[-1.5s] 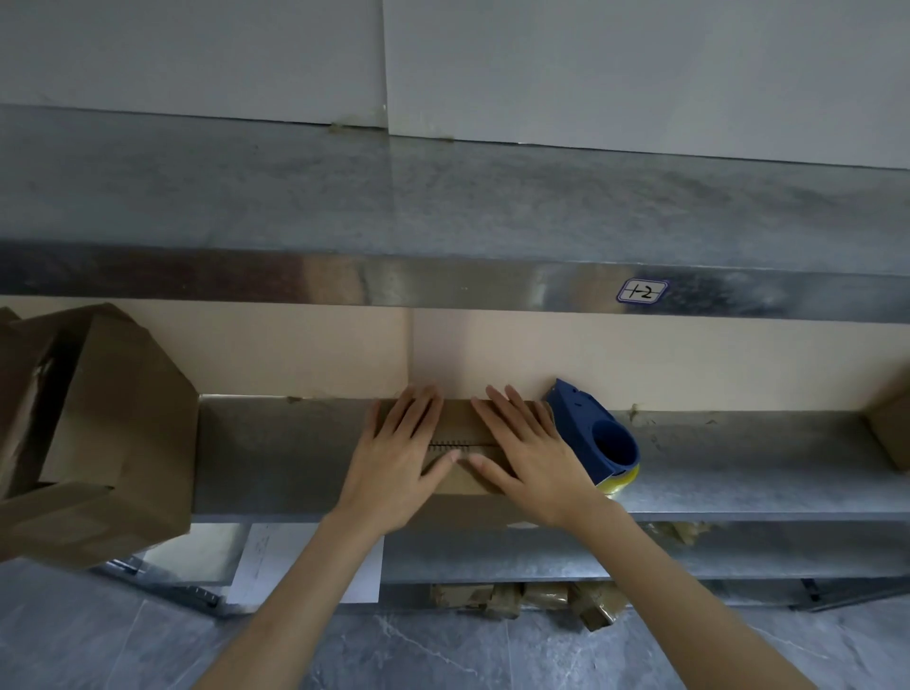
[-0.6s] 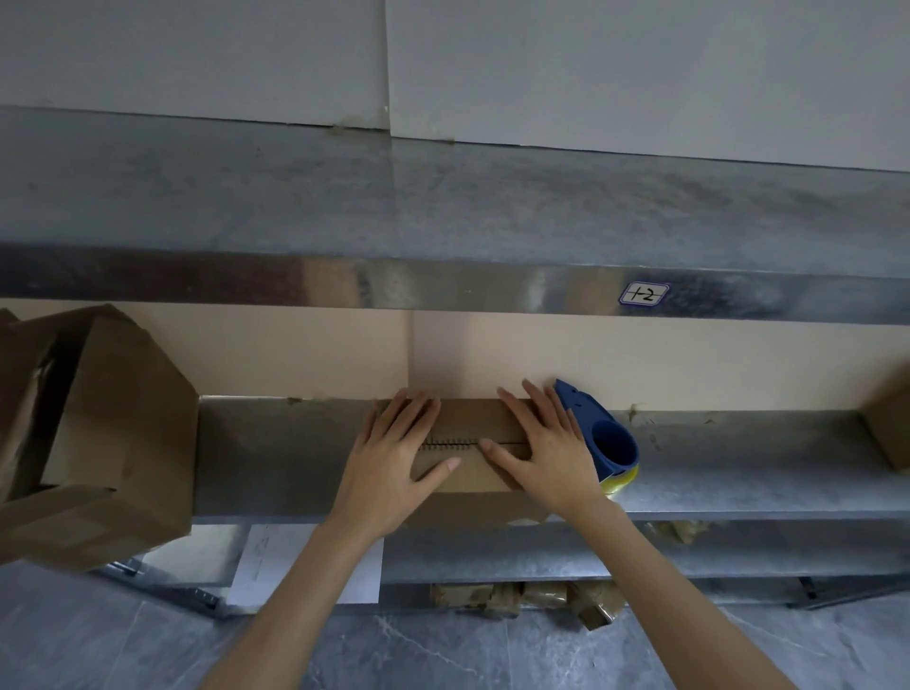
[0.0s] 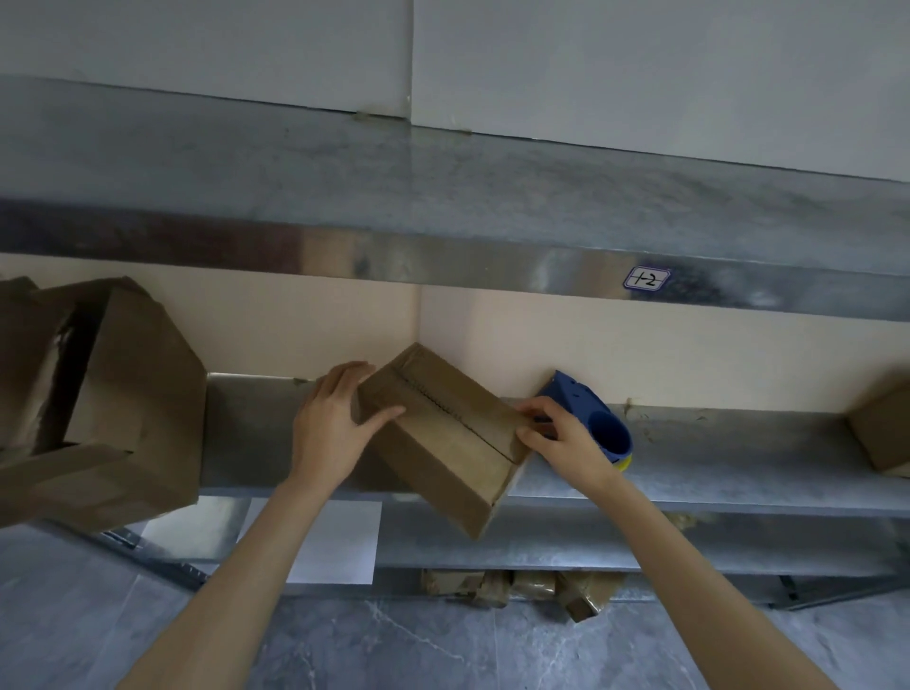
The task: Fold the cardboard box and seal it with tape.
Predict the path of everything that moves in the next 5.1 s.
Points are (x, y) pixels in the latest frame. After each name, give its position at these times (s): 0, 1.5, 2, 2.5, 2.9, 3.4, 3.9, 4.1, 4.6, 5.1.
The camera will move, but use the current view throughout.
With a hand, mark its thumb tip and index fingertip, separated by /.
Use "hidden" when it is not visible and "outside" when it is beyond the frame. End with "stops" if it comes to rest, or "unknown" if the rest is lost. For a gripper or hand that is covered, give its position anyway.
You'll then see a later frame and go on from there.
small cardboard box: (444, 437) (479, 467) stops
blue tape dispenser: (589, 421) (592, 427) (588, 426) (592, 421) (606, 438) (606, 542) (624, 565) (628, 568) (619, 570) (656, 584)
left hand: (402, 407)/(372, 372) (423, 470)/(377, 433) (414, 472)/(372, 439) (407, 472)/(374, 436) (432, 451)/(412, 416) (463, 474)/(494, 439) (481, 492)/(521, 484) (485, 498)/(517, 473) (478, 482)/(496, 470) (423, 521)/(431, 504)
right hand: (520, 429)/(511, 412) (558, 436)/(566, 390) (566, 429)/(566, 375) (565, 424)/(560, 368) (578, 435)/(563, 407) (565, 543)/(529, 503) (583, 567)/(539, 521) (588, 565)/(541, 521) (580, 569)/(534, 528) (617, 575)/(574, 535)

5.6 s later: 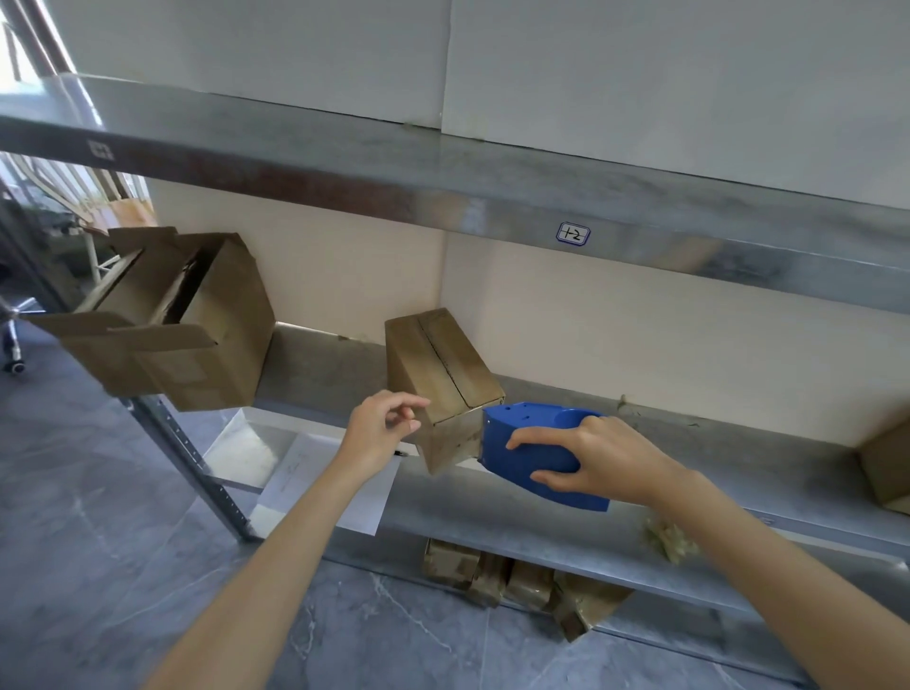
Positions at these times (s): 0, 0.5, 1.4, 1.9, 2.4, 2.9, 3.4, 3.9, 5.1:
small cardboard box: (442, 387) (441, 382) (438, 378) (438, 377) (438, 375) (436, 373) (419, 368) (423, 364) (422, 361)
blue tape dispenser: (547, 454) (545, 453) (537, 445) (535, 439) (536, 439) (528, 435) (492, 420) (520, 411) (523, 404)
left hand: (413, 424)/(429, 403) (425, 423)/(430, 400) (429, 434)/(430, 408) (425, 424)/(427, 408) (426, 416)/(428, 405) (444, 434)/(424, 380) (409, 431)/(396, 364) (414, 426)/(395, 365) (416, 426)/(397, 381)
right hand: (533, 467)/(507, 437) (529, 466)/(508, 434) (524, 454)/(504, 424) (523, 449)/(501, 419) (524, 448)/(501, 419) (517, 447)/(494, 417) (487, 436)/(461, 412) (516, 426)/(492, 404) (505, 433)/(492, 405)

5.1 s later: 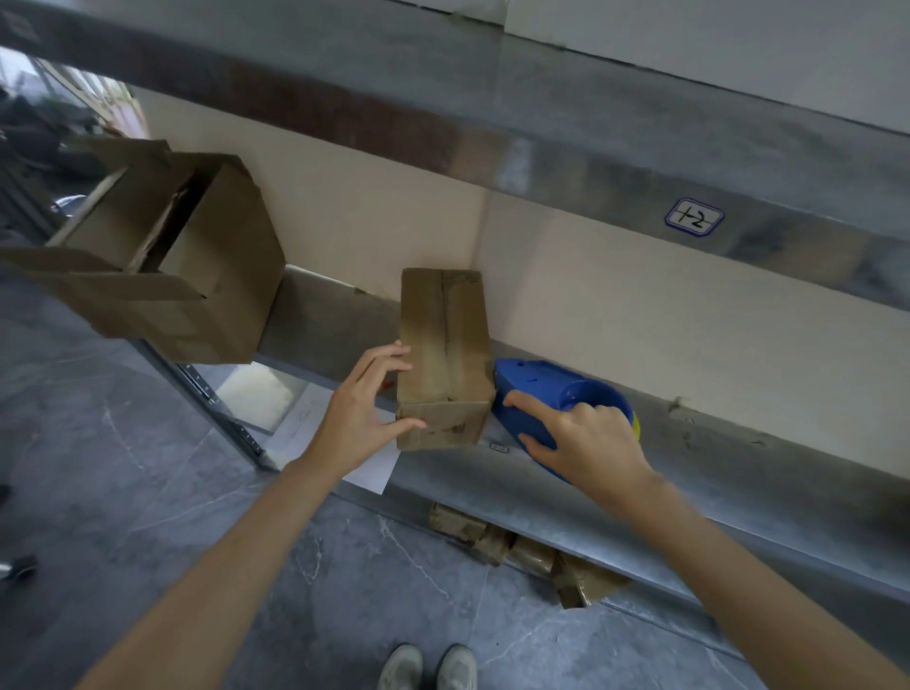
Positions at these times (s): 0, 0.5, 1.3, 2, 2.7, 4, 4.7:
blue tape dispenser: (562, 413) (556, 391) (545, 387) (562, 382) stops
left hand: (429, 423)/(412, 365) (429, 424)/(411, 367) (428, 425)/(410, 369) (422, 415)/(411, 375) (428, 418)/(410, 375) (397, 395)/(407, 374) (413, 402)/(406, 378)
right hand: (536, 443)/(523, 408) (547, 402)/(536, 364) (537, 379)/(547, 331) (468, 415)/(479, 361) (463, 417)/(475, 332) (504, 400)/(482, 357) (459, 390)/(479, 345)

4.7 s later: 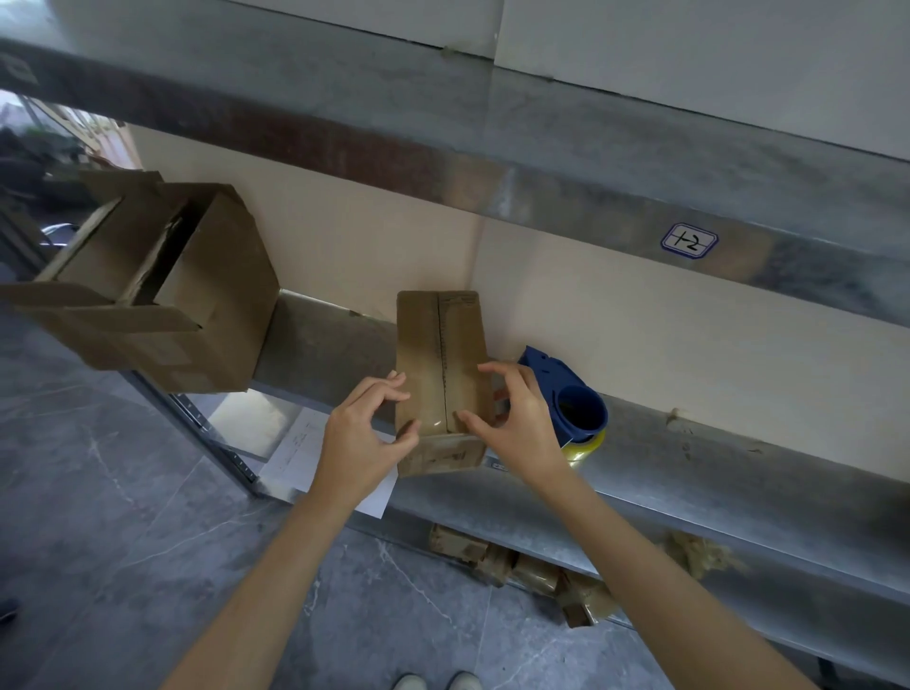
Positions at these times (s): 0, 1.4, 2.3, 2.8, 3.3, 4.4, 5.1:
small cardboard box: (442, 381) (431, 380) (427, 374) (423, 386) (422, 398) (445, 391) (438, 381)
left hand: (415, 426)/(407, 402) (406, 438)/(397, 388) (449, 448)/(357, 385) (410, 458)/(336, 382) (366, 452)/(330, 361) (401, 364)/(383, 326) (400, 375)/(377, 341)
right hand: (460, 411)/(479, 366) (466, 425)/(477, 366) (443, 408)/(460, 399) (467, 409)/(462, 381) (487, 408)/(488, 368) (465, 412)/(482, 363) (494, 381)/(500, 360)

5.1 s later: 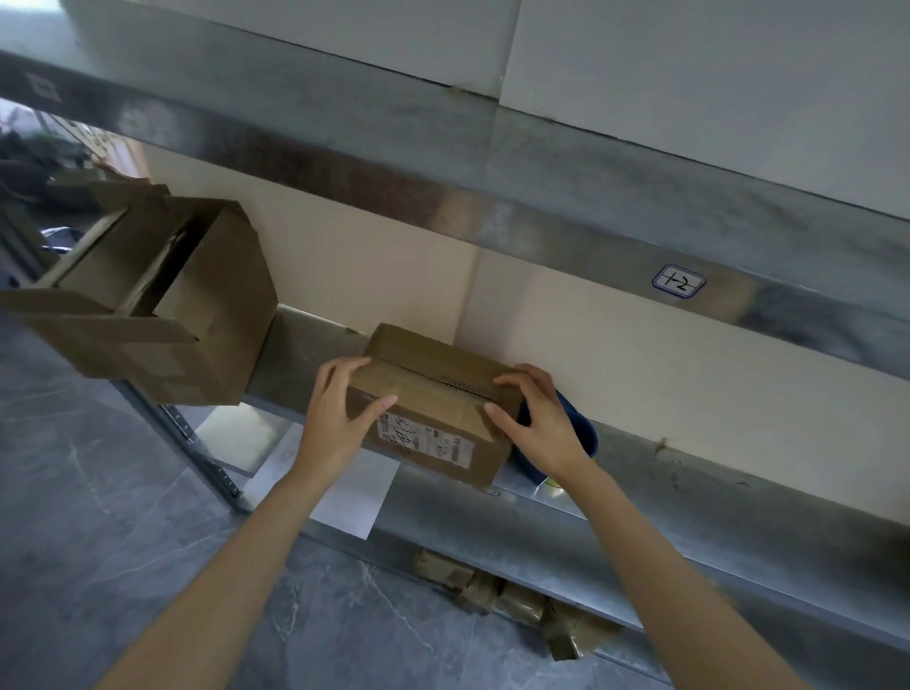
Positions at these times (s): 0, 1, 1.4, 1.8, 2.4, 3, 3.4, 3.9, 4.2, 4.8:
blue tape dispenser: (564, 434) (564, 434) (551, 428) (551, 425) (552, 424) (595, 426) (585, 474) (563, 540) (559, 555) (561, 577)
left hand: (395, 396)/(374, 361) (412, 399)/(387, 359) (394, 416)/(373, 378) (392, 427)/(370, 387) (382, 428)/(364, 381) (414, 414)/(402, 369) (456, 414)/(455, 380) (464, 451)/(508, 437) (470, 457)/(504, 454) (478, 475)/(504, 480)
right hand: (487, 405)/(494, 384) (511, 408)/(517, 381) (530, 435)/(540, 397) (526, 441)/(541, 388) (541, 443)/(542, 376) (586, 445)/(572, 412) (554, 484)/(552, 447) (542, 564)/(521, 517) (539, 580)/(521, 536) (544, 601)/(517, 553)

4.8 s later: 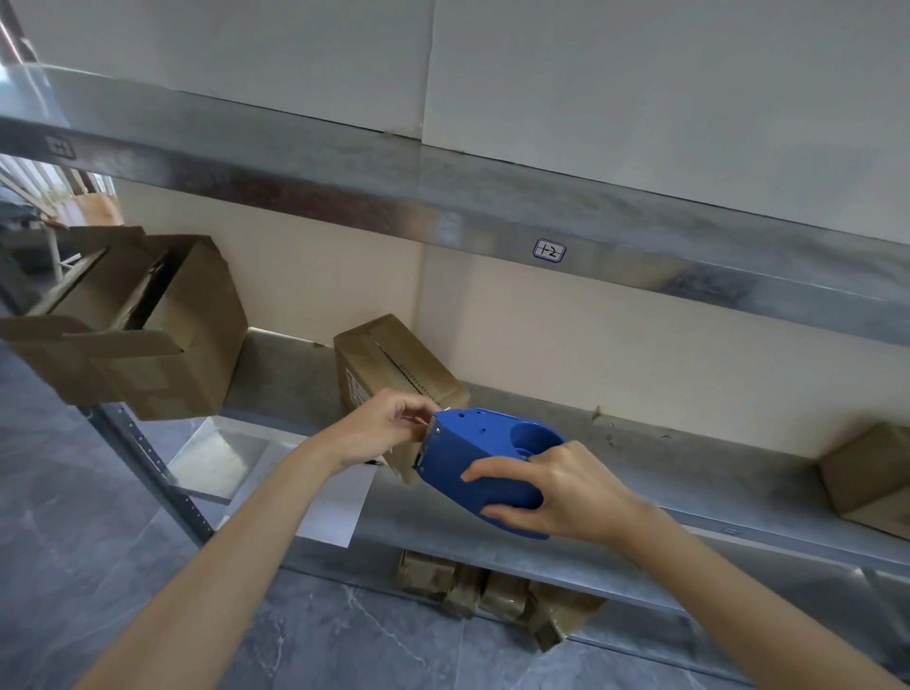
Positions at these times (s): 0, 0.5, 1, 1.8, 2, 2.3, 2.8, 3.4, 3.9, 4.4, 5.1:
blue tape dispenser: (492, 468) (482, 462) (473, 439) (543, 462) (544, 463) (544, 464) (539, 458) stops
left hand: (433, 427)/(453, 428) (426, 421)/(441, 422) (402, 407)/(412, 403) (392, 435)/(382, 432) (391, 433)/(381, 432) (393, 434)/(385, 429) (393, 432)/(397, 403) (406, 423)/(402, 412) (405, 426)/(396, 407) (407, 435)/(396, 404) (423, 445)/(397, 398)
right hand: (484, 496)/(463, 468) (475, 495)/(455, 461) (470, 461)/(451, 433) (533, 482)/(518, 455) (533, 482)/(518, 455) (532, 482)/(516, 456) (529, 475)/(512, 445) (532, 469)/(516, 444) stops

